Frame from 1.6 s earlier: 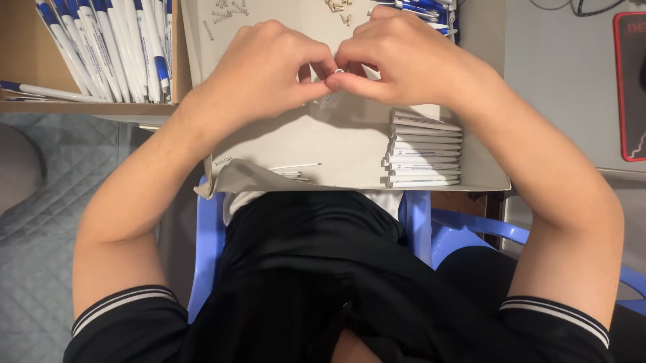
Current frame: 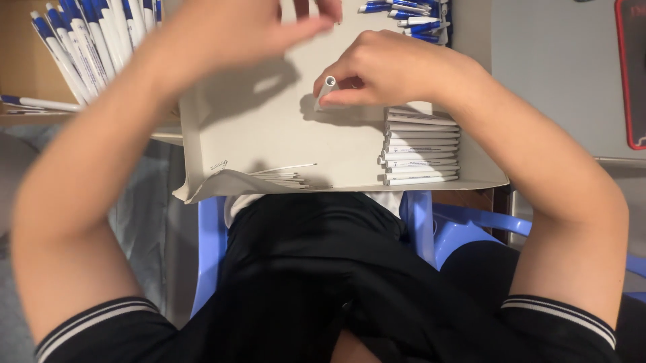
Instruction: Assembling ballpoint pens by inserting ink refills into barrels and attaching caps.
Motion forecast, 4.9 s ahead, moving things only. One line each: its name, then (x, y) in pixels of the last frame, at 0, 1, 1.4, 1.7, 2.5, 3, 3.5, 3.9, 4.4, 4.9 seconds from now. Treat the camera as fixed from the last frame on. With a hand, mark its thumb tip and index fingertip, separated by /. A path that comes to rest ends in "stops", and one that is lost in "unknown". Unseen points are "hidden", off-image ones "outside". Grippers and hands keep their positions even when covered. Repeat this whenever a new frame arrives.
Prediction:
white pen barrel: (325, 93) (324, 96) (322, 96) (323, 98) (325, 90) (326, 90) (323, 95) (322, 97) (316, 97) (323, 80)
blue and white pen cap with clip: hidden hidden hidden hidden hidden (366, 63) (341, 77) (333, 80) (339, 64) (380, 79)
left hand: (326, 19)/(332, 18) (329, 76)/(322, 82) (328, 79)/(325, 80) (320, 80)/(325, 80) (329, 93)/(324, 87) (326, 97)/(321, 88) (326, 97)/(315, 97) (328, 99)/(315, 97) (312, 90)/(306, 94) (295, 80)/(315, 73)
right hand: (325, 103)/(320, 100) (327, 103)/(346, 103) (325, 105)/(339, 105) (330, 105)/(351, 97) (423, 40)/(423, 37) (378, 62)/(362, 56) (357, 69)/(341, 72) (342, 79)/(330, 74) (347, 59)/(339, 42) (396, 82)/(409, 62)

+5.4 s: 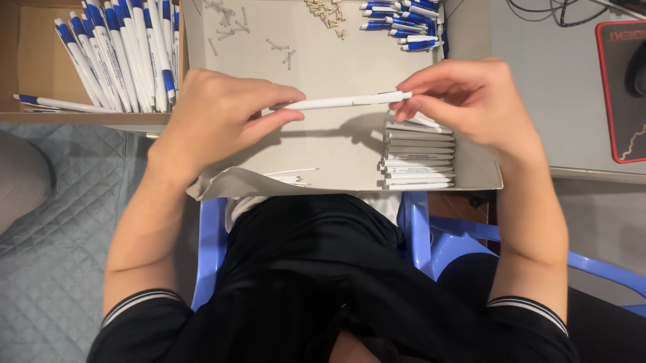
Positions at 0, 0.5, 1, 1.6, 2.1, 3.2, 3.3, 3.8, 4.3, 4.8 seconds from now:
left hand: (301, 110)/(300, 103) (294, 103)/(311, 93) (295, 106)/(311, 102) (296, 107)/(310, 104) (297, 108)/(311, 105) (300, 111)/(312, 107) stops
right hand: (409, 102)/(401, 92) (403, 91)/(408, 91) (411, 94)/(403, 103) (412, 102)/(405, 103) (407, 107)/(407, 92) (408, 109)/(411, 99) (408, 108)/(409, 101) (414, 99)/(409, 107) (413, 107)/(411, 100) (411, 98)/(413, 114)

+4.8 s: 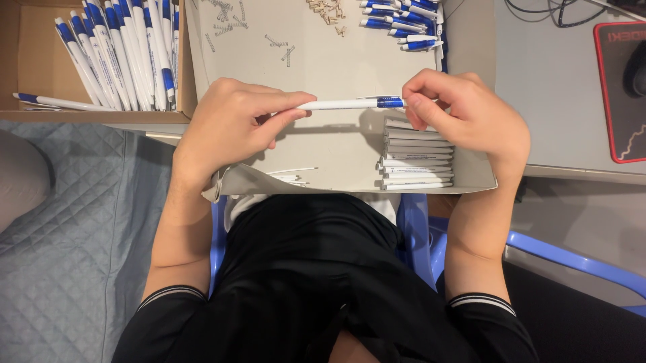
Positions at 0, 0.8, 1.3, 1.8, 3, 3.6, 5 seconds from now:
left hand: (300, 111)/(313, 110) (300, 109)/(315, 109) (300, 112)/(314, 109) (302, 110)/(314, 110) (302, 110)/(314, 112) (302, 111)/(311, 115) (139, 84)/(131, 88)
right hand: (410, 97)/(413, 114) (410, 106)/(411, 106) (416, 101)/(410, 109) (410, 104)/(408, 110) (415, 97)/(417, 123) (405, 110)/(404, 115) (402, 112)/(397, 112)

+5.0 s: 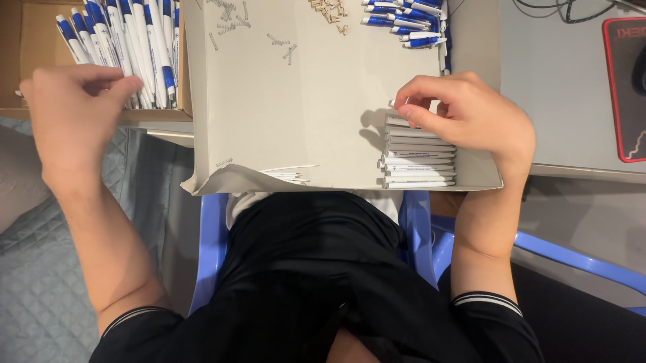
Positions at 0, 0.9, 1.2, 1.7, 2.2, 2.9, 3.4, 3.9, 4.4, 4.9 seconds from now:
thin white ink refill: (291, 167) (291, 167) (291, 167) (292, 170) (294, 134) (295, 21) (293, 11) (367, 29) (393, 33) (399, 45)
small metal spring: hidden hidden hidden hidden hidden hidden hidden (374, 74) (402, 76) (408, 82)
left hand: (140, 82)/(132, 85) (268, 136)/(254, 133) (266, 166)/(258, 148) (260, 163)/(256, 165) (271, 140)/(255, 142) (262, 32)/(263, 35) (271, 34)/(260, 31) (368, 72)/(363, 73) (393, 78)/(387, 83) (402, 82)/(393, 96)
right hand: (404, 110)/(399, 110) (417, 114)/(409, 119) (415, 113)/(407, 117) (408, 112)/(400, 112) (407, 111)/(400, 112) (407, 114)/(400, 114) (406, 115)/(399, 115) (401, 111)/(390, 97) (410, 99)/(400, 102) (409, 90)/(419, 90)

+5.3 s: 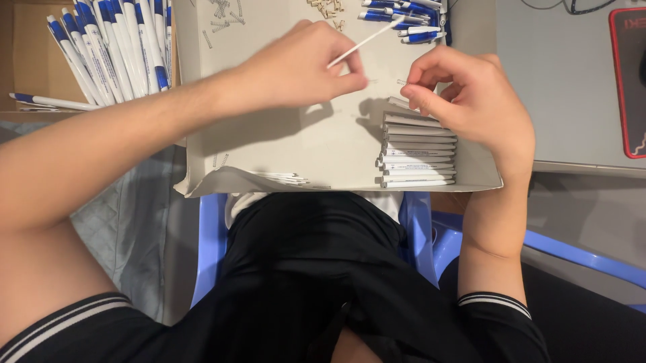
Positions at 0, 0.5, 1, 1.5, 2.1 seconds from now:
thin white ink refill: (365, 41) (300, 54) (355, 97) (358, 100) (367, 104)
small metal spring: (403, 82) (402, 81) (389, 100) stops
left hand: (360, 80)/(358, 92) (288, 80)/(266, 77) (337, 102)/(311, 100) (339, 102)/(313, 99) (354, 110)/(339, 106)
right hand: (410, 90)/(413, 90) (413, 87)/(411, 95) (401, 106)/(401, 111) (399, 110)/(401, 113) (393, 114)/(385, 103)

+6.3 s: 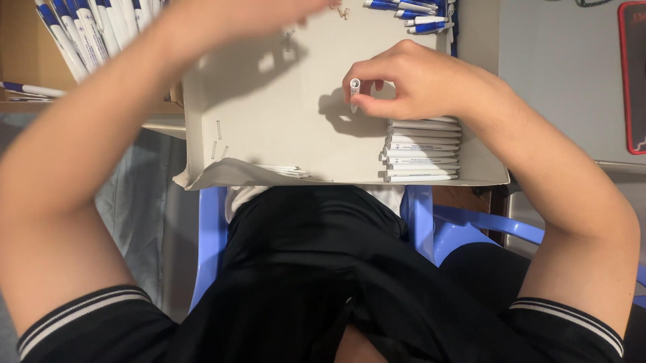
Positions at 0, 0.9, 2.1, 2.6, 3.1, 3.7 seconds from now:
white pen barrel: (354, 95) (355, 97) (344, 91) (341, 95) stops
blue and white pen cap with clip: hidden hidden hidden hidden (400, 23) (370, 68)

